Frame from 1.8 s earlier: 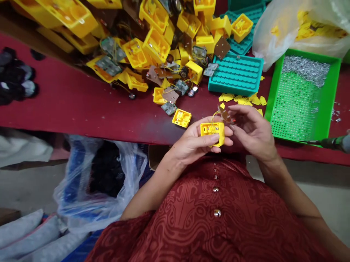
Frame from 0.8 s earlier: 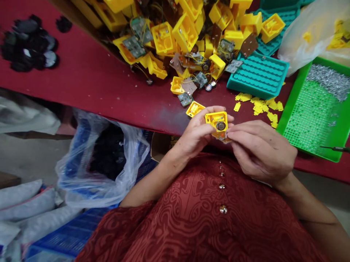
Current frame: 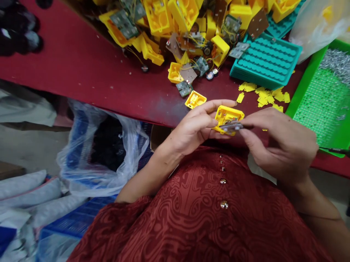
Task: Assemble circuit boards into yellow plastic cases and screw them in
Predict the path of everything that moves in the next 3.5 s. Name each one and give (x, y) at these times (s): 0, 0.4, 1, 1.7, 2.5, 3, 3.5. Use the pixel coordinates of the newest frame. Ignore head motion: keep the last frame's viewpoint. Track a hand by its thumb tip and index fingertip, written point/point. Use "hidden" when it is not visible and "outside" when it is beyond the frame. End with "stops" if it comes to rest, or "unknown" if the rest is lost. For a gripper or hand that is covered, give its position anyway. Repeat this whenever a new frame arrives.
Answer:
yellow plastic case: (229, 119) (228, 117) (229, 117) (231, 119) (256, 122) (260, 123) (260, 122)
circuit board with grey button pad: (231, 126) (231, 121) (231, 121) (231, 120) (256, 122) (260, 123) (260, 122)
grey electric screwdriver: (343, 152) (343, 152) (343, 152) (343, 152) (343, 152) outside outside
left hand: (228, 123)/(235, 105) (235, 127)/(234, 104) (235, 132)/(237, 106) (240, 119)/(237, 108) (264, 122)/(262, 111) (274, 124)/(261, 113) (274, 124)/(263, 113)
right hand: (238, 129)/(235, 129) (239, 123)/(234, 122) (239, 117)/(232, 119) (240, 118)/(235, 117) unknown

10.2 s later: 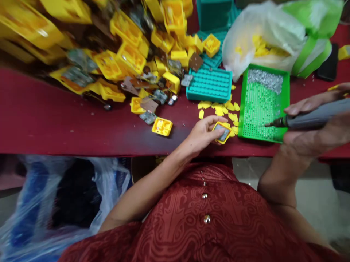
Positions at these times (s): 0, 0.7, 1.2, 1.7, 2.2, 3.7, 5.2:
yellow plastic case: (221, 132) (195, 128) (188, 121) (191, 114) (189, 116) (192, 125) (198, 126)
circuit board with grey button pad: (222, 132) (193, 126) hidden hidden hidden hidden hidden
teal battery tray lid: (210, 83) (210, 83) (207, 84) (210, 84) (228, 60) (224, 43) (224, 43)
left hand: (230, 132)/(226, 123) (209, 127)/(204, 116) (193, 114)/(192, 111) (196, 105)/(196, 105) (193, 108)/(194, 109) (195, 125)/(194, 117) (199, 121)/(200, 121)

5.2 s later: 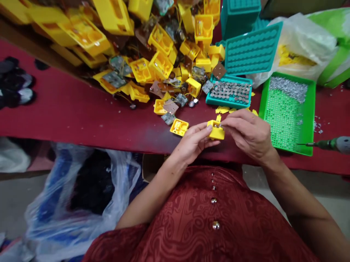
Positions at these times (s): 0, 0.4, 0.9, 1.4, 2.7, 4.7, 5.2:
yellow plastic case: (217, 130) (217, 138) (211, 136) (204, 132) (212, 128) (226, 138) (232, 140)
grey electric screwdriver: (339, 144) (339, 144) (339, 144) (339, 144) (339, 144) (339, 144) outside
left hand: (218, 126)/(219, 126) (220, 134)/(221, 133) (217, 131)/(215, 127) (208, 128)/(208, 124) (215, 131)/(213, 118) (232, 141)/(228, 129) (241, 144)/(232, 133)
right hand: (224, 126)/(218, 127) (220, 132)/(213, 136) (246, 100)/(243, 103) (237, 98)/(235, 102) (215, 126)/(213, 129) unknown

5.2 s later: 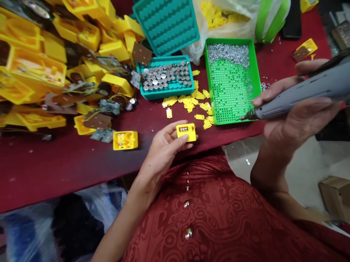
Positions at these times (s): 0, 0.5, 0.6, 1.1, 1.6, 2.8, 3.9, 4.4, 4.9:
yellow plastic case: (186, 132) (179, 132) (177, 133) (170, 132) (159, 135) (161, 133) (165, 128) (168, 129) (168, 134)
grey electric screwdriver: (306, 93) (276, 110) stops
small yellow battery cover: hidden hidden hidden hidden hidden (190, 128) (166, 127) (169, 127) (167, 130)
left hand: (194, 134)/(187, 123) (184, 133)/(180, 122) (183, 133)/(179, 122) (174, 135)/(172, 122) (164, 137)/(161, 123) (167, 136)/(162, 121) (170, 130)/(162, 117) (174, 129)/(168, 117) (166, 127)/(168, 123)

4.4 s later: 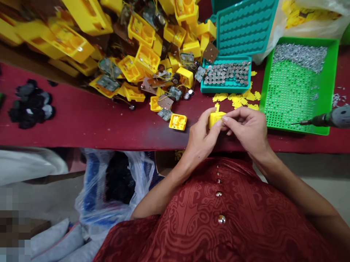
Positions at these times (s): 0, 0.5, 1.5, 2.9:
yellow plastic case: (217, 121) (216, 124) (233, 125) (233, 124)
grey electric screwdriver: (338, 117) (338, 117) hidden outside
small yellow battery cover: (219, 119) (217, 121) (233, 122) (233, 122)
left hand: (222, 122)/(218, 111) (219, 118)/(218, 116) (245, 129)/(232, 117) (246, 128)/(233, 117)

